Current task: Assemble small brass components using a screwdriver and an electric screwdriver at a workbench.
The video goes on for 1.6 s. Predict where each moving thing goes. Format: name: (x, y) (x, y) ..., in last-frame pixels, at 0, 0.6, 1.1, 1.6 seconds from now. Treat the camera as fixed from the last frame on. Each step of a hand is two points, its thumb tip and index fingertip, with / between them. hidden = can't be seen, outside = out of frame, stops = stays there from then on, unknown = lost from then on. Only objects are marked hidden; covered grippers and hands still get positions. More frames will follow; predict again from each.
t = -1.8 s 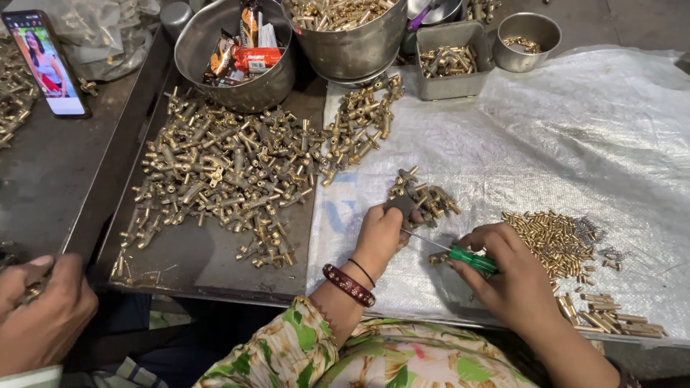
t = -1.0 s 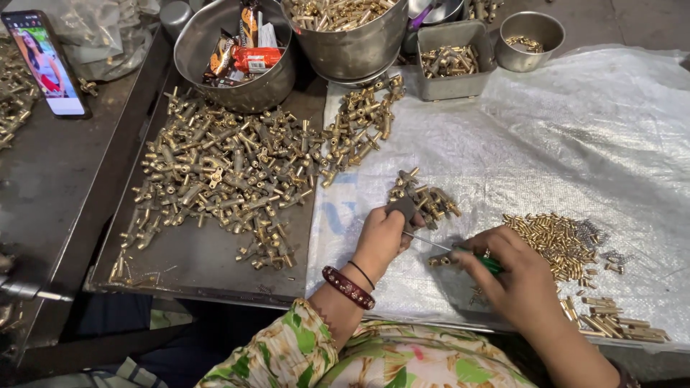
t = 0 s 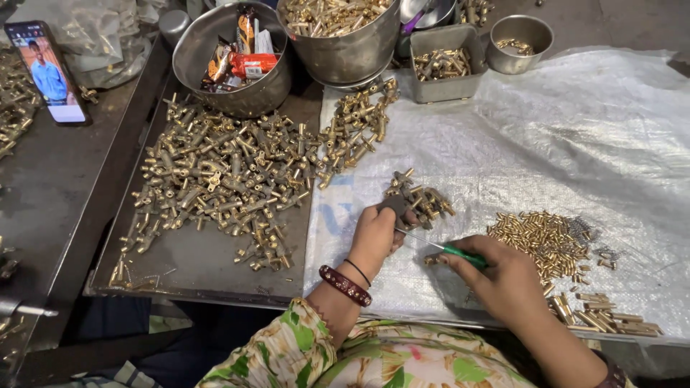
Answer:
green-handled screwdriver: (447, 250) (505, 228) (499, 235) (495, 232)
flat dark grey metal piece: (392, 206) (308, 202) stops
left hand: (394, 212)/(412, 223) (313, 218)/(303, 199) (291, 237)/(289, 211) (320, 196)/(325, 187)
right hand: (450, 259)/(457, 251) (512, 240)/(511, 238) (505, 245)/(505, 239) (498, 248)/(499, 237)

